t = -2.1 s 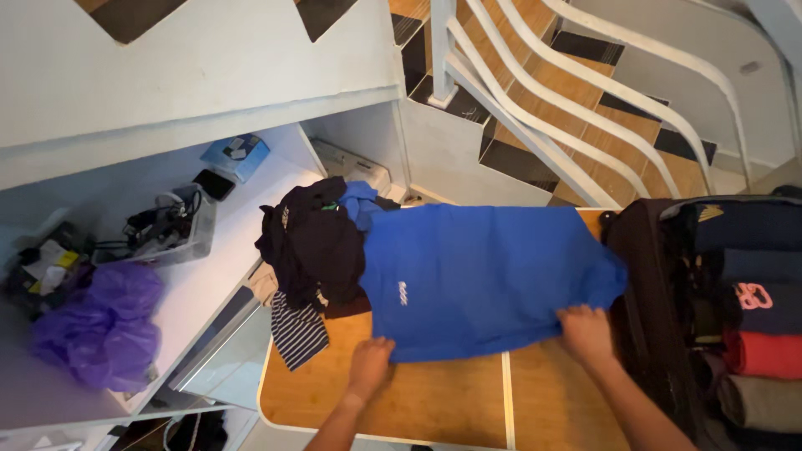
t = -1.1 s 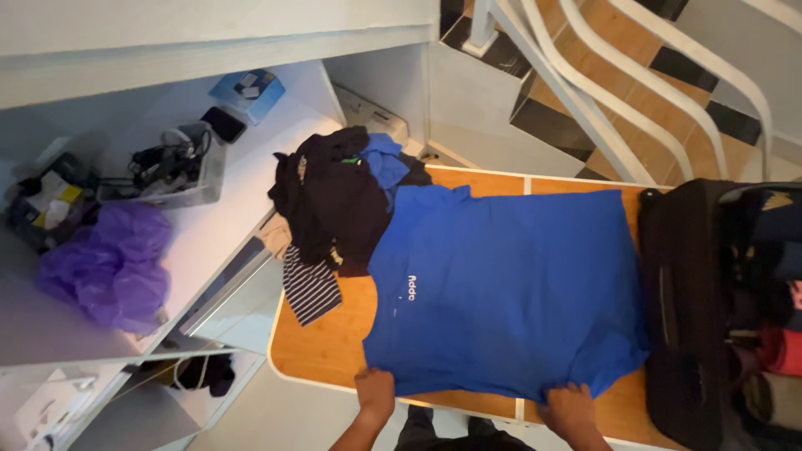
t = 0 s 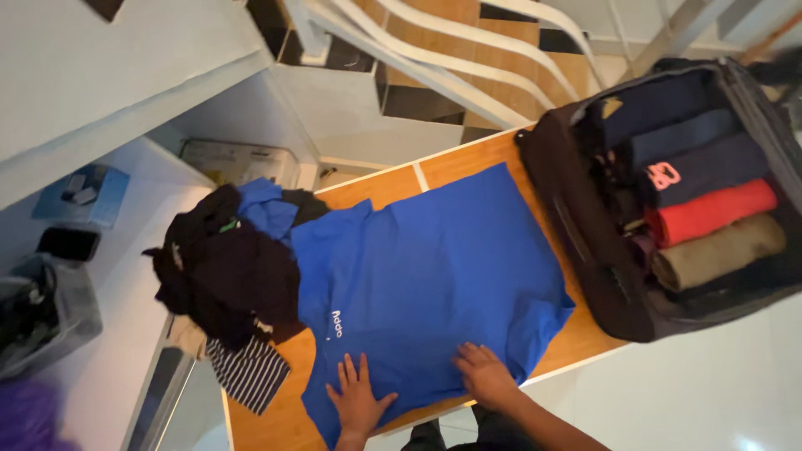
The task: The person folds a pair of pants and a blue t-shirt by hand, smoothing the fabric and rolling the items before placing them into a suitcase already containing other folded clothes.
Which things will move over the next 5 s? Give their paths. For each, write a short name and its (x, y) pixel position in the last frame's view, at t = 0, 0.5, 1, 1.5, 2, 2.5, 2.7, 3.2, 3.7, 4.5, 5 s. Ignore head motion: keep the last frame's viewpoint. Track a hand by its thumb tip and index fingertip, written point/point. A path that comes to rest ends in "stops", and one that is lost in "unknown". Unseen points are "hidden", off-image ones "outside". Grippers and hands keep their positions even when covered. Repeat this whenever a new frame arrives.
left hand: (395, 394)/(362, 356) (379, 363)/(378, 348) (411, 430)/(408, 406) (464, 398)/(464, 369) (470, 374)/(466, 350) (452, 340)/(429, 314) (447, 330)/(422, 304) (456, 357)/(429, 330) (377, 381)/(345, 373) (332, 388)/(306, 374) (352, 387)/(326, 368)
right hand: (467, 377)/(454, 358) (537, 348)/(538, 331) (563, 344)/(552, 315) (564, 357)/(561, 341) (566, 373)/(569, 360) (513, 315)/(516, 288) (506, 300)/(509, 273) (473, 341)/(469, 311) (451, 361)/(444, 330) (391, 380)/(385, 349) (376, 386)/(374, 353)

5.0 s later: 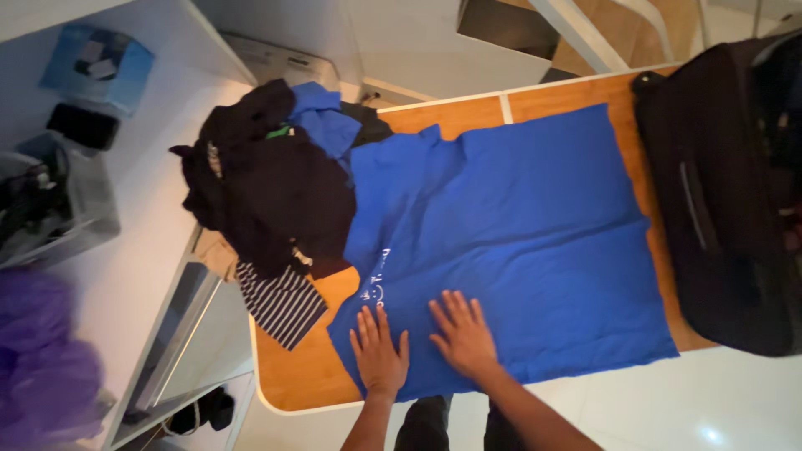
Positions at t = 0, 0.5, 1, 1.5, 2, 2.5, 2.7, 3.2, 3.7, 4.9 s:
blue t-shirt with white lettering: (495, 253) (498, 256) (500, 260) (500, 258) (511, 251) (511, 254) (515, 251) (517, 253) (503, 246) (502, 243)
left hand: (403, 332)/(377, 307) (403, 334)/(375, 308) (508, 342)/(485, 311) (512, 332)/(490, 303) (517, 342)/(493, 309) (541, 357)/(514, 324) (543, 385)/(532, 354) (538, 376)/(533, 362) (516, 320)/(512, 320) (437, 360)/(424, 360)
right hand: (431, 336)/(432, 301) (573, 309)/(585, 275) (522, 344)/(526, 308) (586, 324)/(590, 289) (592, 315)/(599, 283) (628, 332)/(628, 304) (654, 361)/(645, 336) (651, 368)/(643, 342) (652, 291)/(651, 280) (530, 331)/(526, 327)

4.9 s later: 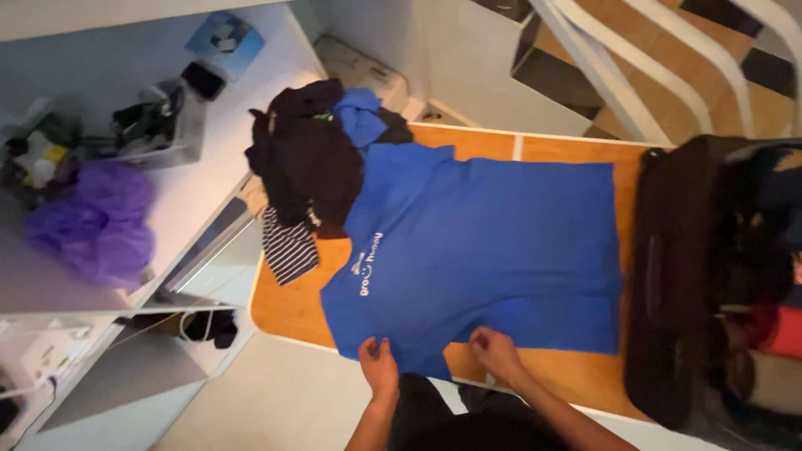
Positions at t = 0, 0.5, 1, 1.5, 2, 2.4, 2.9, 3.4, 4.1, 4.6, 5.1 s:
blue t-shirt with white lettering: (476, 258) (474, 260) (472, 259) (462, 253) (479, 245) (483, 238) (477, 240) (473, 241) (480, 248) stops
left hand: (385, 336)/(376, 334) (361, 357)/(347, 363) (373, 355)/(376, 342) (349, 313)/(351, 315) (364, 251)/(364, 243) (353, 293)/(335, 278) (339, 295)/(330, 286) (331, 301)/(324, 288) (441, 305)/(450, 285) (396, 290)/(387, 283) (391, 278)/(382, 281)
right hand: (474, 341)/(473, 338) (429, 366)/(437, 362) (428, 353)/(442, 341) (427, 330)/(436, 318) (437, 264)/(434, 262) (487, 286)/(493, 274) (510, 283)/(509, 279) (524, 281)/(520, 279) (577, 324)/(592, 303) (512, 300)/(521, 293) (436, 267)/(442, 268)

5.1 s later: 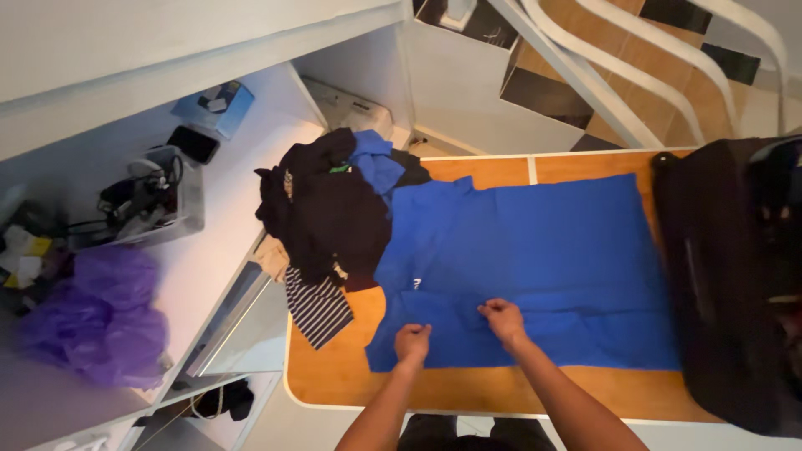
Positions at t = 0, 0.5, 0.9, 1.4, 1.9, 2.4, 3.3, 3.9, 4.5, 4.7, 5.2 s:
blue t-shirt with white lettering: (520, 276) (528, 274) (527, 275) (528, 277) (530, 272) (528, 280) (526, 277) (518, 279) (508, 312) (506, 314) (502, 305)
left hand: (432, 321)/(421, 325) (437, 321)/(423, 321) (435, 316)/(425, 316) (430, 310)/(426, 312) (413, 358)/(410, 344) (413, 384)/(415, 377) (394, 270)/(389, 275) (444, 342)/(434, 315) (425, 396)/(415, 353) (430, 368)/(412, 342) (466, 272)/(456, 248)
right hand: (477, 302)/(482, 302) (493, 309)/(501, 301) (500, 312)/(504, 301) (501, 314)/(506, 305) (494, 341)/(502, 336) (497, 367)/(500, 352) (485, 378)/(479, 346) (469, 343)/(466, 314) (453, 395)/(458, 357) (460, 382)/(463, 351) (477, 281)/(480, 254)

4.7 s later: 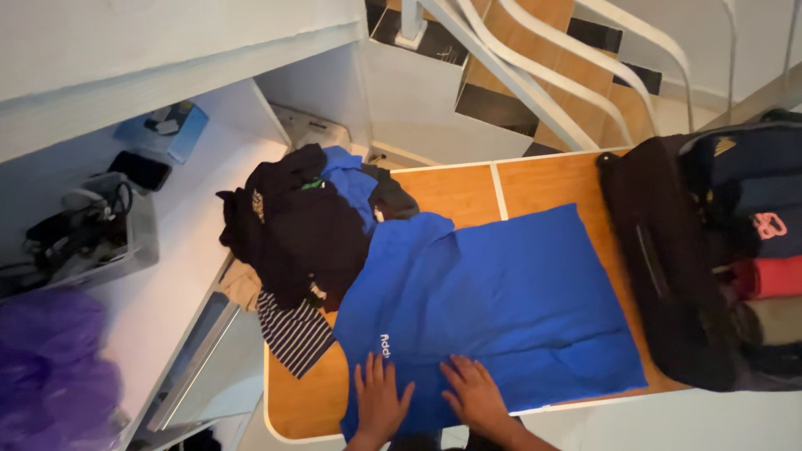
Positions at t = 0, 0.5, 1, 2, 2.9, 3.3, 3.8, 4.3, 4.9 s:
blue t-shirt with white lettering: (482, 321) (477, 313) (479, 299) (474, 293) (476, 312) (476, 319) (483, 313) (479, 313) (471, 314)
left hand: (413, 385)/(392, 361) (439, 284)/(427, 261) (442, 276)/(420, 252) (498, 261)/(482, 236) (493, 358)/(484, 343) (478, 381)/(475, 370) (470, 351)/(464, 350) (510, 386)/(508, 353) (511, 396)/(507, 356)
right hand: (445, 395)/(445, 363) (451, 292)/(452, 265) (513, 261)/(520, 234) (534, 233)/(542, 207) (596, 345)/(591, 331) (595, 353)/(600, 350) (594, 324)/(598, 316) (520, 354)/(514, 329) (579, 357)/(583, 325)

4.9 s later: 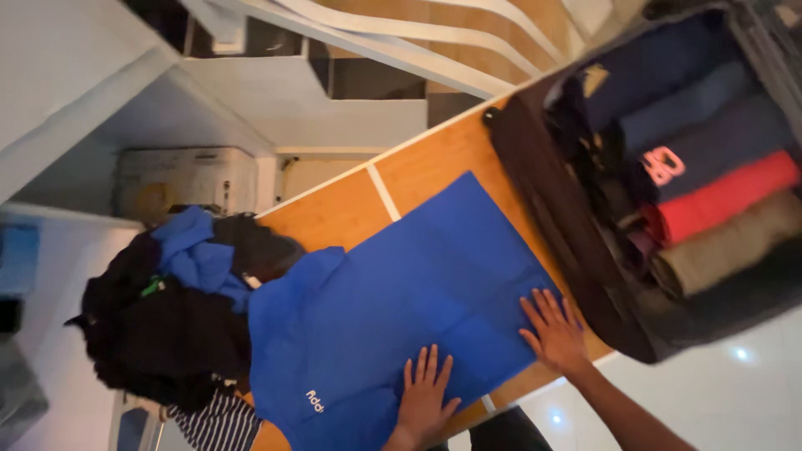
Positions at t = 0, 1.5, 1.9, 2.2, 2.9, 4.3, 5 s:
blue t-shirt with white lettering: (401, 326) (408, 349) (415, 356) (415, 357) (421, 348) (426, 356) (429, 363)
left hand: (458, 399)/(446, 357) (364, 340)/(360, 340) (391, 376)/(387, 381) (400, 384)/(396, 387) (429, 328)/(410, 305) (313, 405)/(311, 400) (307, 378)/(327, 384)
right hand: (521, 333)/(518, 298) (503, 251)/(504, 246) (531, 287)/(530, 279) (536, 292)/(534, 282) (417, 326)/(406, 300) (356, 346)/(370, 323) (344, 403)/(342, 394)

